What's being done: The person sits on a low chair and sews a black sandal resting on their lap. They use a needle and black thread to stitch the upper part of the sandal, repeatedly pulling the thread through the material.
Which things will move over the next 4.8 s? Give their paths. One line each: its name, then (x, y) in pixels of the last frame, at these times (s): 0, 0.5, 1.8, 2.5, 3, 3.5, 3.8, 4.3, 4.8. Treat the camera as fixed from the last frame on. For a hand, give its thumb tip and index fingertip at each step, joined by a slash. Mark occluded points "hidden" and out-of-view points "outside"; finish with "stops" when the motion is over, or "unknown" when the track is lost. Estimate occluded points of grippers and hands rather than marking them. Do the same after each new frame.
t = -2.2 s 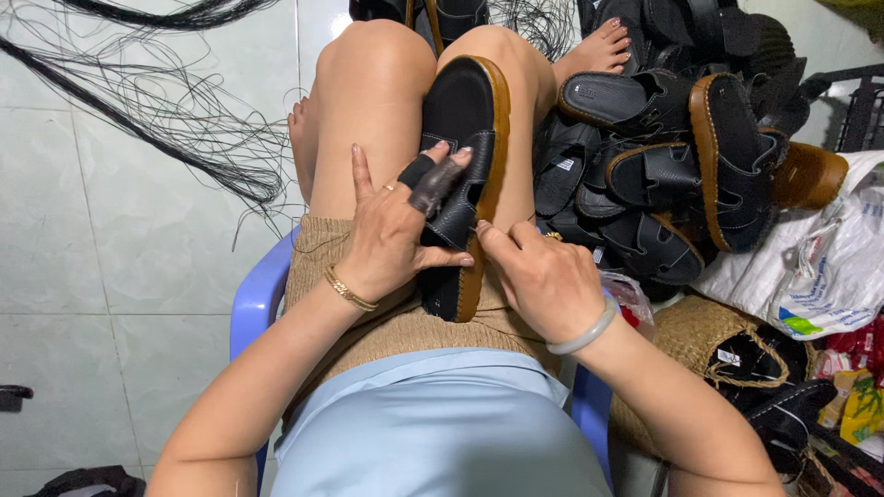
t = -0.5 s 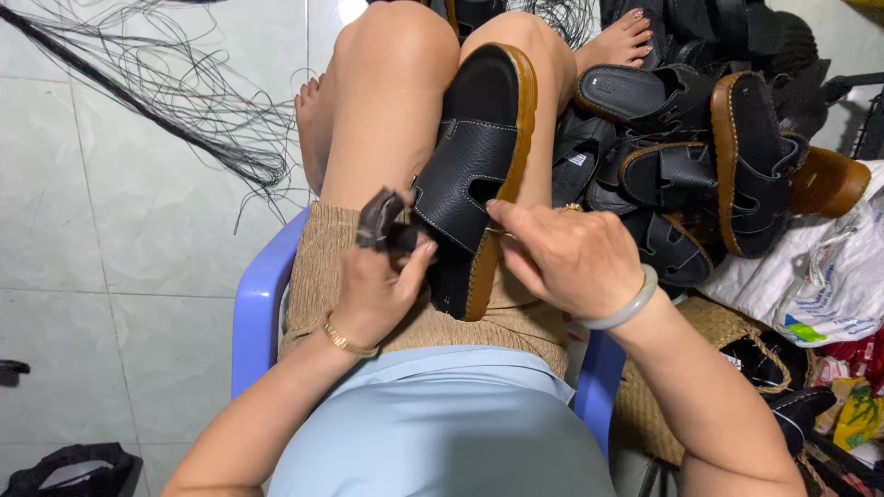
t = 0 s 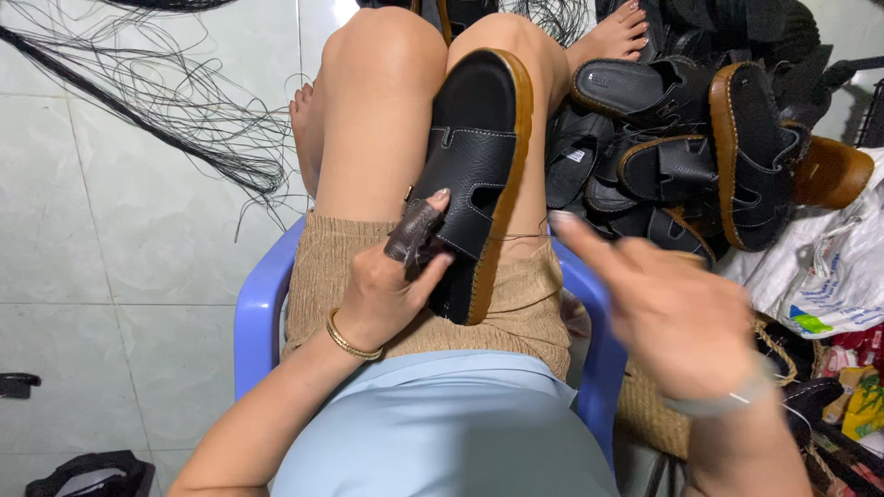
black sewing thread strand: (525, 236) (518, 243) (363, 182) (425, 120) (396, 105) (396, 105) (331, 174) hidden hidden
left hand: (446, 253)/(435, 206) (402, 250)/(388, 233) (275, 77)/(283, 128) (458, 248)/(419, 123) (483, 266)/(458, 136) (484, 265)/(481, 143) (396, 246)/(371, 208) (429, 257)/(396, 276) (419, 271)/(423, 252)
right hand: (605, 291)/(564, 221) (497, 294)/(536, 246) (496, 244)/(514, 260) (536, 268)/(515, 226) (536, 269)/(510, 228) (509, 249)/(499, 226) (565, 309)/(578, 272) unknown

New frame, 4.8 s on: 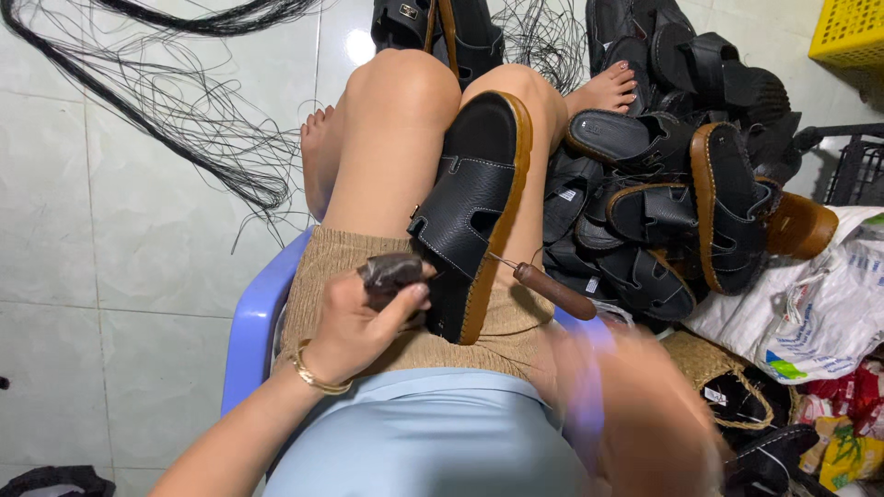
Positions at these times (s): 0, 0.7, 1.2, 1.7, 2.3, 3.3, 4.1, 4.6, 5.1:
wooden-handled sewing awl: (547, 287) (566, 318) (578, 336) (567, 267) (616, 256) (532, 255) (527, 264) (528, 277) (521, 275)
black sewing thread strand: hidden hidden (532, 259) (514, 257) (531, 246) (448, 354) (410, 382) (371, 222) (371, 222)
left hand: (420, 288)/(426, 271) (451, 260)/(465, 211) (440, 260)/(446, 213) (392, 247)/(398, 218) (360, 242)/(358, 238) (457, 308)/(434, 324) (430, 323)/(428, 339) (468, 339)/(465, 280) (464, 289)/(459, 276)
right hand: (464, 276)/(478, 197) (526, 282)/(509, 249) (552, 325)/(555, 338) (527, 264)/(529, 250) (597, 246)/(593, 247) (502, 245)/(504, 266) (497, 252)/(496, 267) (537, 294)/(521, 260) (531, 293)/(508, 265)

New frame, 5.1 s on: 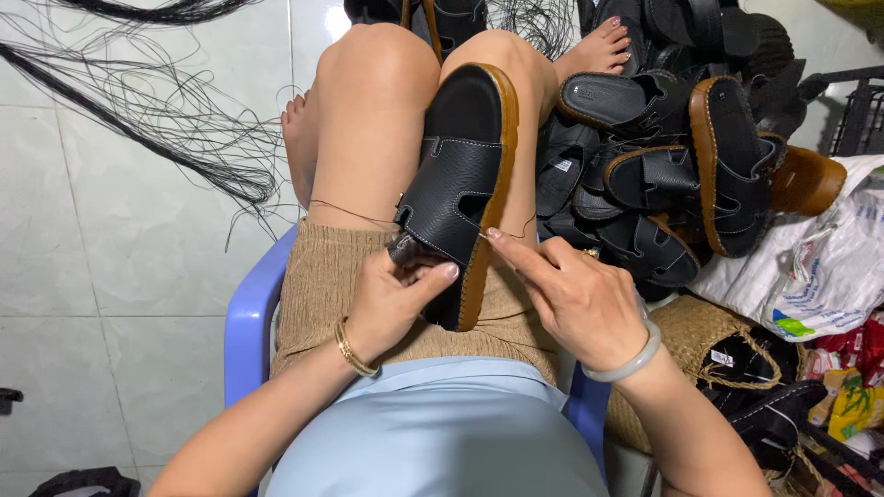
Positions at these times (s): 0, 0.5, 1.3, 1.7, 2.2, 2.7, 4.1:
wooden-handled sewing awl: (511, 255) (506, 252) (497, 245) (522, 279) (554, 325) (533, 305) (541, 246)
black sewing thread strand: (351, 213) (351, 213) (397, 245) (445, 241) (510, 237) (511, 238) (358, 208)
left hand: (454, 275)/(448, 261) (451, 268)/(448, 282) (401, 263)/(400, 257) (423, 248)/(420, 191) (415, 251)/(400, 211) (410, 257)/(406, 249) (218, 175)/(250, 200)
right hand: (522, 274)/(497, 247) (493, 258)/(476, 243) (495, 244)/(477, 218) (503, 248)/(483, 231) (565, 327)/(527, 312) (505, 307)/(506, 309) (515, 237)/(508, 207)

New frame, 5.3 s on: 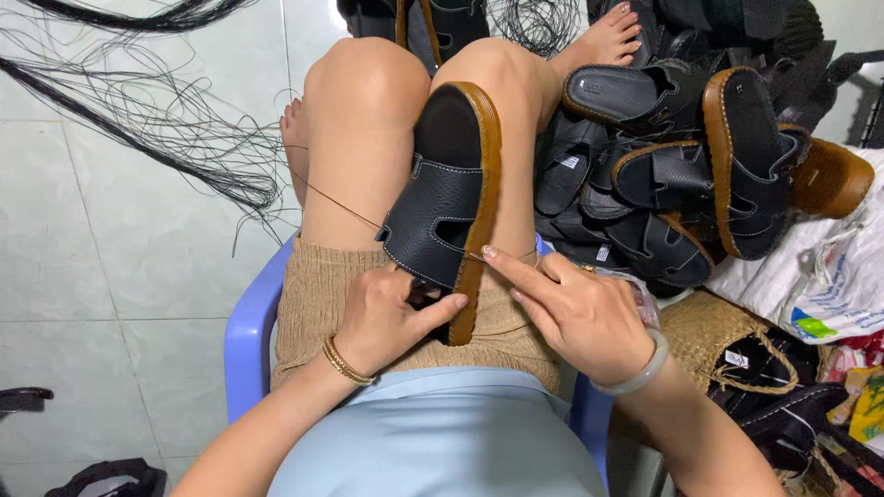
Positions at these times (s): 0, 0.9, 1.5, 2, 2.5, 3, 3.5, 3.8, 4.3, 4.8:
wooden-handled sewing awl: (500, 269) hidden hidden (493, 257) (495, 260) (496, 262) (513, 262) (523, 262) (539, 262) (671, 221)
black sewing thread strand: (343, 207) (343, 207) (407, 295) (442, 280) (475, 266) (507, 252) (514, 249) (510, 263) (479, 258) (338, 246)
left hand: (456, 305)/(431, 301) (446, 304)/(410, 309) (392, 325)/(400, 333) (429, 261)/(417, 288) (430, 264)/(429, 270) (437, 257)/(434, 268) (429, 259)/(394, 285) (433, 259)/(406, 291) (364, 262)/(368, 270) (250, 238)/(262, 248)
right hand: (519, 292)/(488, 259) (489, 288)/(471, 259) (489, 271)/(471, 231) (493, 262)/(484, 227) (496, 260)/(478, 230) (493, 254)/(467, 228) (553, 276)/(508, 236) (610, 299)/(599, 274) (515, 256)/(503, 257) (655, 222)/(651, 201)

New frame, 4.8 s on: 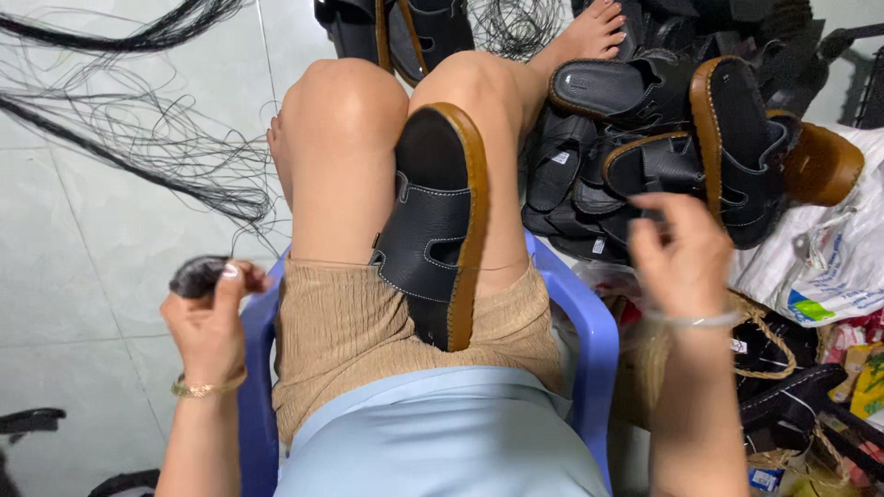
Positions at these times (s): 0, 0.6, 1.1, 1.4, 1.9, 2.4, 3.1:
wooden-handled sewing awl: (658, 224) (499, 274) (525, 243) (603, 233) (558, 314) (503, 145) (486, 159)
black sewing thread strand: (329, 264) (319, 238) (325, 237) (330, 245) (329, 253) (322, 253) (307, 246)
left hand: (240, 264)/(253, 273) (241, 167)/(243, 188) (229, 170)/(233, 194) (209, 212)/(199, 198) (472, 291)/(477, 274) (458, 304)/(454, 322) (425, 284)/(475, 260)
right hand: (642, 225)/(637, 205) (466, 261)/(495, 286) (497, 233)/(506, 266) (572, 219)/(563, 224) (519, 329)/(530, 333) (452, 146)/(435, 92) (451, 167)/(429, 128)

